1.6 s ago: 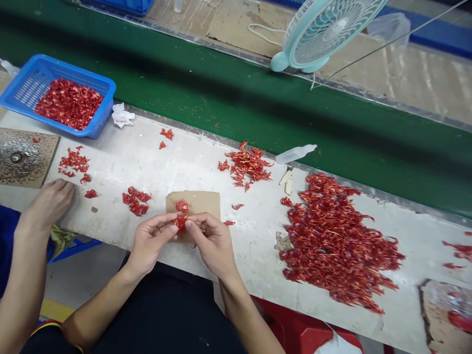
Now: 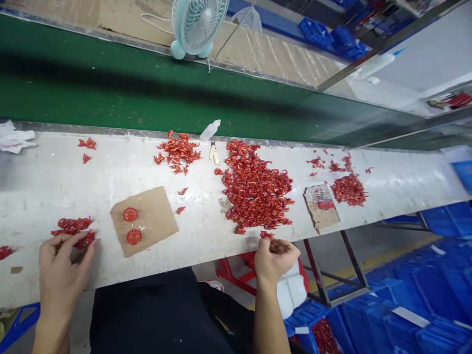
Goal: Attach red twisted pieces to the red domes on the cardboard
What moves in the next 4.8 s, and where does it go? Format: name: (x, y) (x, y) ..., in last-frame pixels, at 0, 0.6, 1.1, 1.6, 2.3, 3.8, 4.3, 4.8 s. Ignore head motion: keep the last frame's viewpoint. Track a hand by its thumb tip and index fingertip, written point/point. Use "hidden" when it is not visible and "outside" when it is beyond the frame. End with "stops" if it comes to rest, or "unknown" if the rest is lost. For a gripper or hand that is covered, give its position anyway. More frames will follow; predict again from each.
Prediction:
small red molded piece: hidden (85, 249) (114, 250) (109, 245) (107, 245) (120, 241) (122, 240) (181, 212)
red twisted piece: (180, 209) (180, 209) (177, 213) (159, 217) (144, 215) (131, 236) (133, 233) (187, 209)
right hand: (264, 237)/(279, 242) (238, 217)/(240, 218) (181, 216)/(174, 214) (154, 222)/(158, 223) (139, 215)/(142, 218) (125, 236)/(127, 237) (123, 246)/(129, 241) (182, 215)/(192, 212)

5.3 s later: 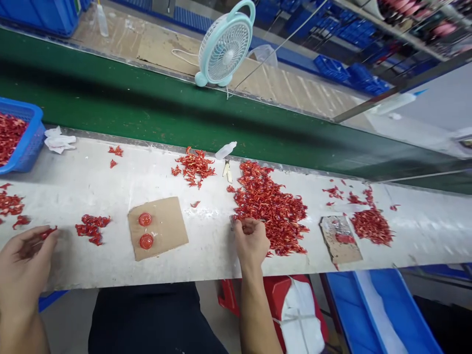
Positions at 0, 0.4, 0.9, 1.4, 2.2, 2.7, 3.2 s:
small red molded piece: (52, 241) (72, 239) (119, 242) (118, 239) (131, 238) (134, 239) (146, 236)
red twisted piece: (195, 205) (195, 205) (192, 207) (150, 224) (147, 232) (145, 236) (155, 231)
right hand: (238, 220)/(244, 222) (232, 213)/(238, 211) (189, 212)/(187, 212) (147, 223)/(151, 226) (145, 229)/(149, 235) (143, 234)/(142, 234) (150, 239)/(153, 234)

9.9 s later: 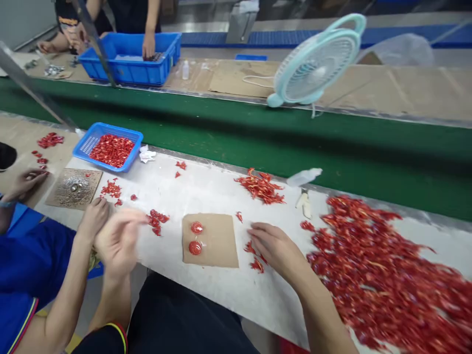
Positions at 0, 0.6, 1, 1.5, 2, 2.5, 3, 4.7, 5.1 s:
small red molded piece: (119, 203) (119, 203) (135, 198) (141, 205) (180, 233) (176, 233) (182, 231) (281, 257) hidden
red twisted piece: hidden hidden hidden (255, 231) (211, 234) (202, 227) (199, 225) (286, 261) hidden
small red molded piece: hidden hidden hidden hidden hidden hidden (158, 226) (158, 226) (137, 225)
right hand: (255, 236)/(247, 232) (254, 239)/(252, 233) (257, 239)/(252, 236) (257, 234)/(252, 233) (210, 233)/(210, 236) (202, 225)/(207, 231) (198, 224)/(202, 231) (278, 261)/(294, 265) (322, 275)/(333, 280)

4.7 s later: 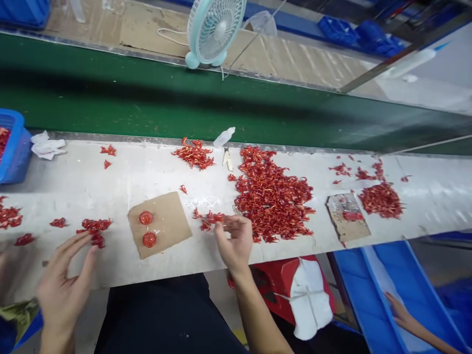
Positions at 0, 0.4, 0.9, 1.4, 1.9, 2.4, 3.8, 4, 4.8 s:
small red molded piece: (97, 241) (66, 256) (90, 251) (122, 251) (118, 248) (112, 249) (128, 237) (131, 237) (135, 239)
red twisted piece: (183, 189) (183, 189) (183, 189) (180, 193) (155, 221) (150, 220) (140, 234) stops
left hand: (97, 250)/(93, 235) (74, 253)/(70, 243) (93, 254)/(84, 241) (129, 253)/(122, 245) (124, 249)/(110, 259) (118, 247)/(121, 234) (126, 243)/(129, 230) (127, 242)/(130, 228) (133, 243)/(132, 235)
right hand: (217, 222)/(228, 220) (245, 215)/(250, 215) (190, 199)/(187, 196) (178, 197)/(178, 198) (152, 224)/(156, 225) (144, 221)/(150, 224) (135, 237)/(143, 241) stops

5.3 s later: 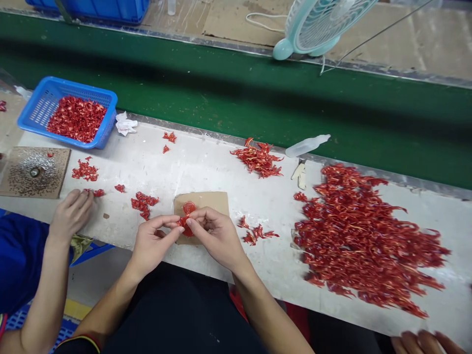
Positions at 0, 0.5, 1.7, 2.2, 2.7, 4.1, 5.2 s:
red twisted piece: hidden hidden hidden hidden hidden (249, 220) (196, 206)
left hand: (182, 227)/(181, 218) (180, 224)/(178, 216) (182, 205)/(177, 199) (160, 209)/(156, 200) (128, 213)/(127, 204) (165, 212)/(169, 200) (172, 220)/(172, 212)
right hand: (187, 219)/(187, 221) (188, 220)/(185, 219) (404, 309)/(405, 305) (395, 317)/(381, 302) (278, 252)/(273, 244) (252, 223)/(251, 227) (195, 209)/(195, 213)

